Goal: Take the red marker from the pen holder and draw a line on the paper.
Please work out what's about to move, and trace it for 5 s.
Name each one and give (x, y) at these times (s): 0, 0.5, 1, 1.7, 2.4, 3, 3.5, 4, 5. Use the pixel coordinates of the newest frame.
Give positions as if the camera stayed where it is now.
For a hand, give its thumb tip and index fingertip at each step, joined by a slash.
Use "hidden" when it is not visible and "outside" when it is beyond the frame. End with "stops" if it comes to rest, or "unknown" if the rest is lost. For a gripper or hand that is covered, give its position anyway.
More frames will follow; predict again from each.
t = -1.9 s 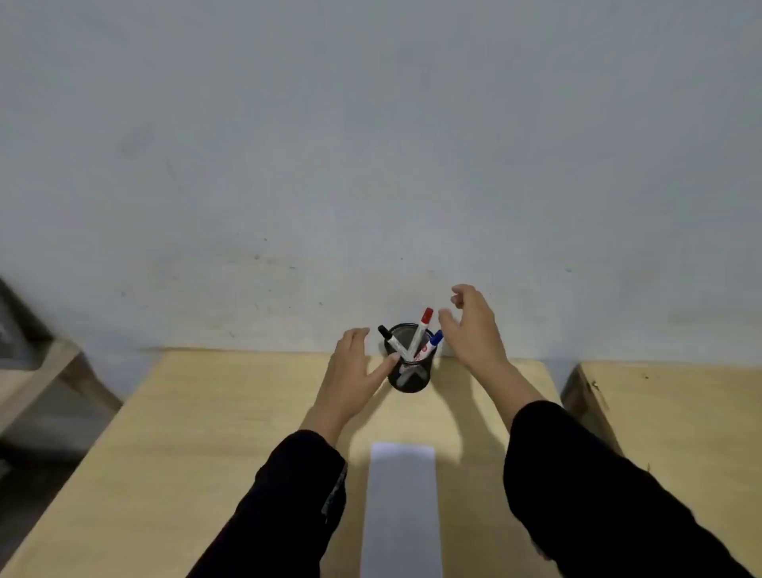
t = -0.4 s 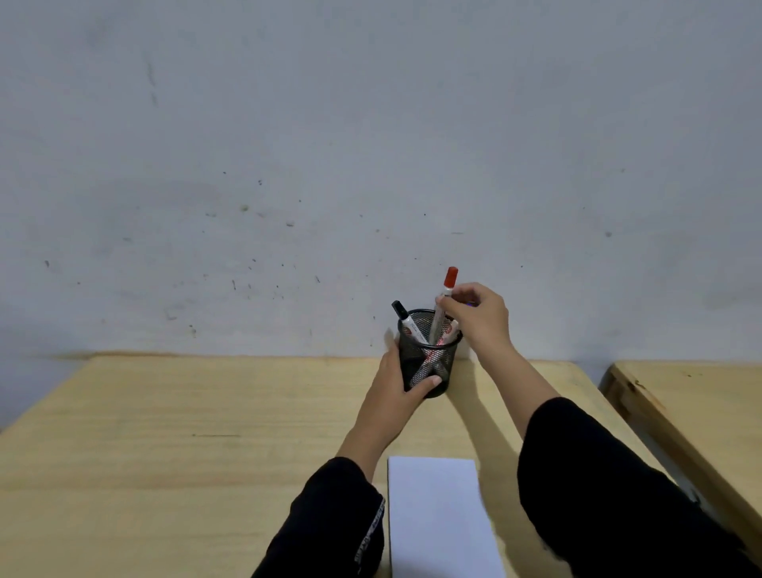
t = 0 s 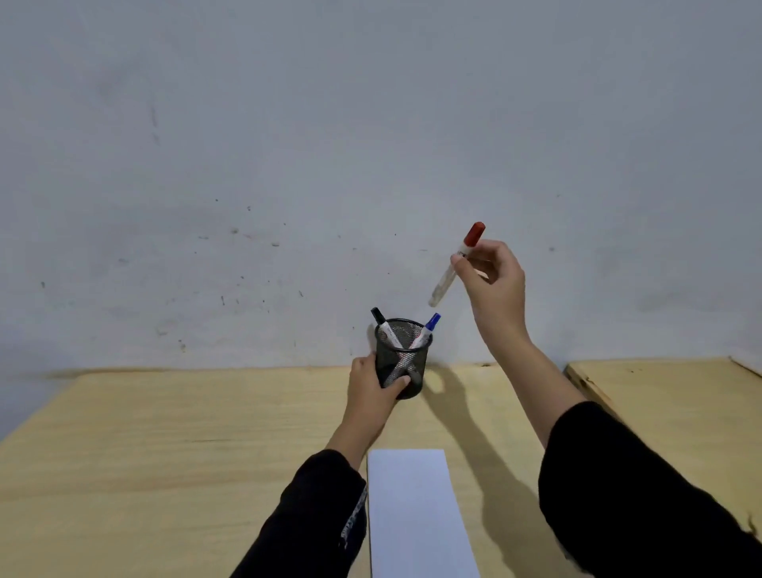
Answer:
red marker: (452, 269) (438, 413) (425, 425) (436, 416) (473, 419) (440, 427) (415, 426) (409, 425) (427, 418)
red marker cap: (474, 234) (412, 389) (374, 416) (367, 417) (327, 442) (316, 470) stops
left hand: (409, 379)/(391, 363) (403, 375)/(409, 368) (367, 407)/(373, 398) (360, 398)/(375, 406) (333, 442)/(331, 439) (384, 509)/(385, 481) (379, 515)/(380, 486) stops
right hand: (455, 255)/(462, 250) (426, 403)/(420, 393) (438, 424)/(440, 417) (397, 411)/(399, 400) (438, 410)/(439, 405) (409, 416)/(410, 419) (381, 427)/(389, 421) (375, 436)/(386, 432) (387, 413)/(396, 410)

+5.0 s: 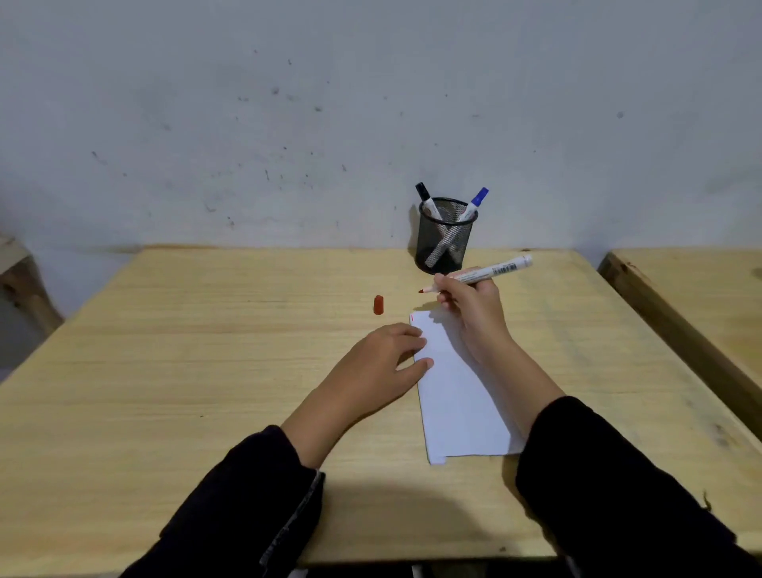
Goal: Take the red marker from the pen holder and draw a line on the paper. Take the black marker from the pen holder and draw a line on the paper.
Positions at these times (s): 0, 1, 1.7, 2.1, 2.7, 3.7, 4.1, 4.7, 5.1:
red marker: (479, 274) (531, 267) (527, 218) (473, 204) (476, 174) (429, 207) stops
black marker: (435, 214) (435, 214) (435, 214) (435, 214) (435, 214) (435, 214) (435, 214) (434, 209) (445, 195)
red marker cap: (379, 305) (444, 272) (457, 219) (445, 166) (506, 138) (429, 178) (429, 179) (427, 186) (427, 186)
black marker cap: (423, 191) (423, 191) (423, 191) (423, 191) (423, 191) hidden hidden (421, 186) (452, 155)
left hand: (430, 356)/(426, 335) (435, 273)/(442, 268) (446, 223)/(452, 217) (441, 166)/(440, 161) (456, 250)/(433, 219) stops
right hand: (436, 277)/(444, 274) (475, 262)/(477, 264) (505, 212)/(496, 213) (472, 235)/(469, 222) (456, 194)/(462, 181) (433, 205)/(436, 196) (428, 210)/(433, 200) (434, 208)/(430, 200) (443, 175)/(448, 163)

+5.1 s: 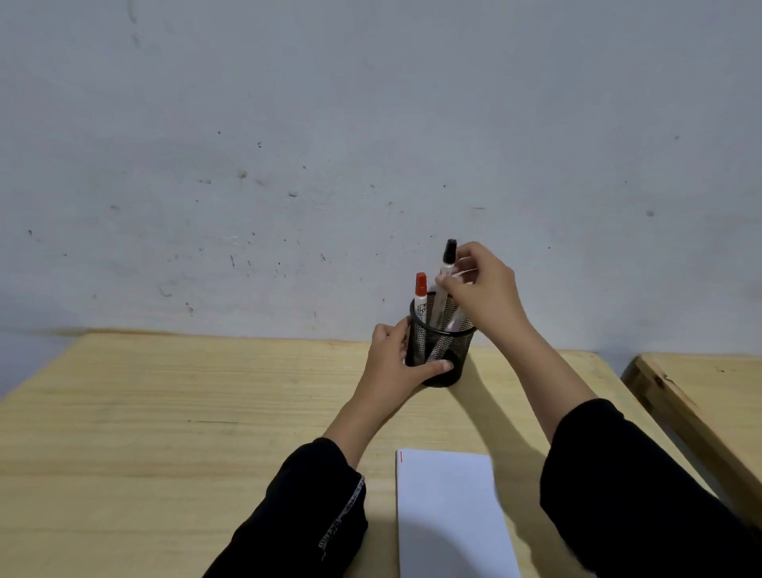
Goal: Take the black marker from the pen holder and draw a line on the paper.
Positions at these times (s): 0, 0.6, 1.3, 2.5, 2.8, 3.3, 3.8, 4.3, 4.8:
black marker: (442, 292) (597, 432) outside (549, 513) (538, 514) (499, 491) (464, 493) (457, 487) (458, 482)
black marker cap: (450, 251) (561, 327) (419, 429) (337, 430) (358, 444) stops
left hand: (450, 362)/(427, 319) (463, 343)/(461, 342) (411, 373)/(423, 370) (350, 423)/(352, 423) (368, 442)/(363, 436) (424, 533)/(426, 501) (417, 543)/(420, 494) (419, 543)/(418, 485) (416, 543)/(417, 487)
right hand: (439, 271)/(445, 258) (512, 342)/(524, 323) (512, 422)/(519, 404) (480, 422)/(480, 411) (478, 427)/(476, 421) (427, 423)/(449, 419) (418, 437)/(436, 437) stops

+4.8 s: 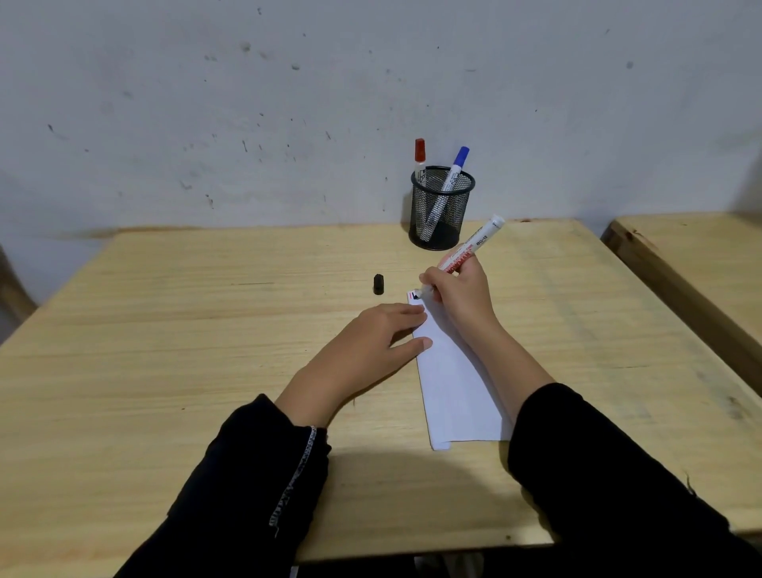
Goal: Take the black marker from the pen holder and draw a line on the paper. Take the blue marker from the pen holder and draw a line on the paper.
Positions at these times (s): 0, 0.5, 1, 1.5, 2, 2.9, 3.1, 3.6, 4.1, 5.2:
black marker: (462, 255) (564, 202) (569, 240) (555, 222) (547, 238) (487, 186) (499, 138) (433, 163) (437, 178) (437, 178)
blue marker: (444, 195) (444, 195) (444, 195) (444, 195) (444, 195) (444, 195) (444, 195) (444, 195) (444, 195) (508, 123)
black marker cap: (379, 284) (379, 284) (395, 267) (464, 228) (476, 235) (479, 127) (534, 77) (435, 130) (436, 140) (436, 140)
blue marker cap: (461, 156) (461, 156) (461, 156) (461, 156) (461, 156) (461, 156) (461, 156) (461, 156) hidden (520, 84)
left hand: (430, 337)/(428, 308) (465, 309)/(443, 306) (393, 260)/(400, 261) (455, 226)/(458, 220) (467, 232)/(469, 228) (442, 140)/(444, 146) (434, 201)/(411, 205) (453, 220)/(437, 190) (458, 216)/(435, 191) (438, 209)/(434, 195)
right hand: (425, 270)/(439, 267) (510, 198)/(526, 202) (518, 231)/(534, 233) (495, 217)/(519, 219) (488, 228)/(508, 234) (482, 206)/(484, 195) (482, 152)/(494, 141) (429, 165)/(432, 165) (446, 158)/(439, 147) (492, 108)/(504, 100)

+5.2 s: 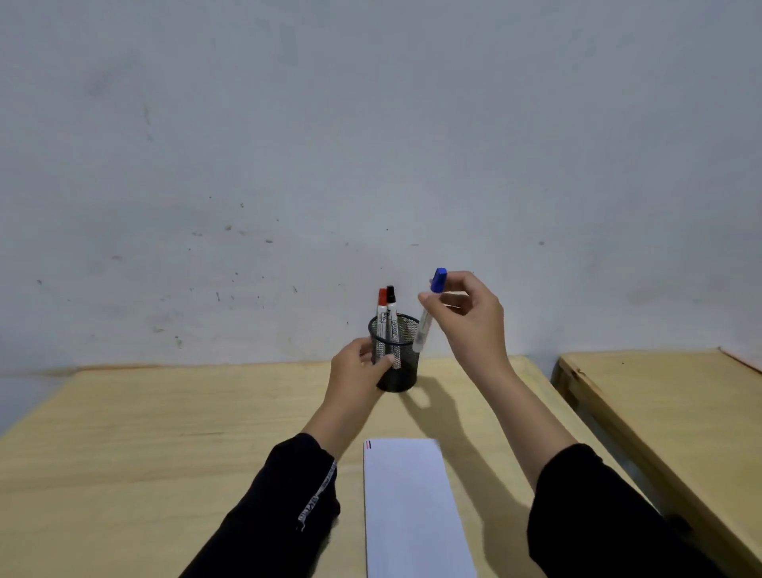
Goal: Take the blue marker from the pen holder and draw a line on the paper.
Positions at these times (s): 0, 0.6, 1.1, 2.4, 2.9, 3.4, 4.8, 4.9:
blue marker: (427, 315) (432, 437) (432, 415) (464, 404) (444, 412) (422, 408) (428, 408) (432, 405)
blue marker cap: (438, 280) (419, 407) (367, 400) (369, 415) (337, 443) stops
left hand: (389, 359)/(385, 346) (414, 388)/(419, 387) (352, 391)/(360, 384) (362, 408)/(369, 411) (350, 446)/(341, 436) (370, 489)/(354, 501) (375, 486)/(369, 472) (374, 481)/(368, 453)
right hand: (422, 291)/(430, 286) (408, 413)/(409, 402) (446, 425)/(447, 412) (414, 402)/(420, 398) (408, 415)/(407, 413) (390, 418)/(394, 419) (396, 411)/(399, 407) (399, 408)/(400, 404)

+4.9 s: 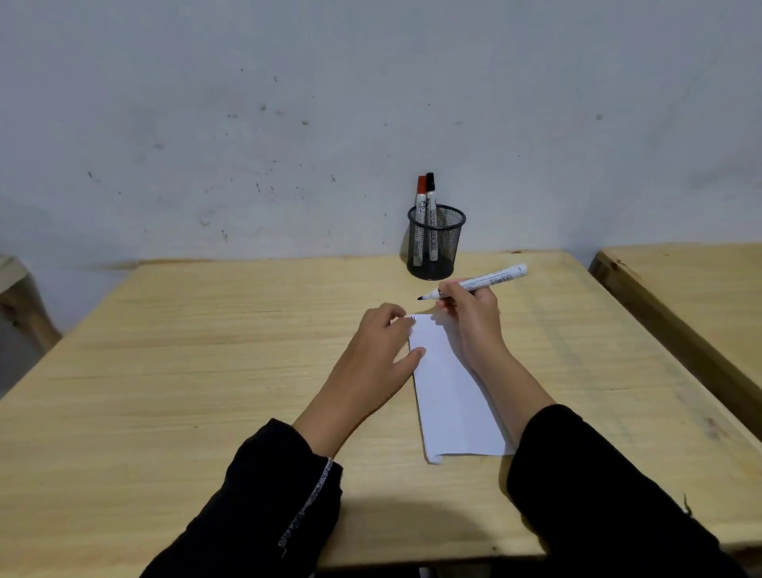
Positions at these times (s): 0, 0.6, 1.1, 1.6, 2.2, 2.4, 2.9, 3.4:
blue marker: (475, 282) (497, 264) (502, 264) (469, 241) (479, 194) (481, 177) (430, 214) (415, 219)
blue marker cap: (388, 318) (408, 281) (439, 282) (409, 247) (494, 145) (507, 139) (432, 182) (414, 191)
left hand: (421, 344)/(414, 324) (404, 276)/(406, 277) (429, 280)/(433, 276) (402, 244)/(404, 240) (437, 185)/(424, 184) (445, 247)/(423, 225) (444, 249)/(427, 221) (447, 247)/(423, 226)
right hand: (442, 286)/(443, 283) (456, 265)/(454, 264) (454, 270)/(455, 270) (471, 242)/(478, 232) (467, 207)/(474, 198) (463, 186)/(476, 168) (424, 216)/(423, 212) (415, 220)/(422, 216)

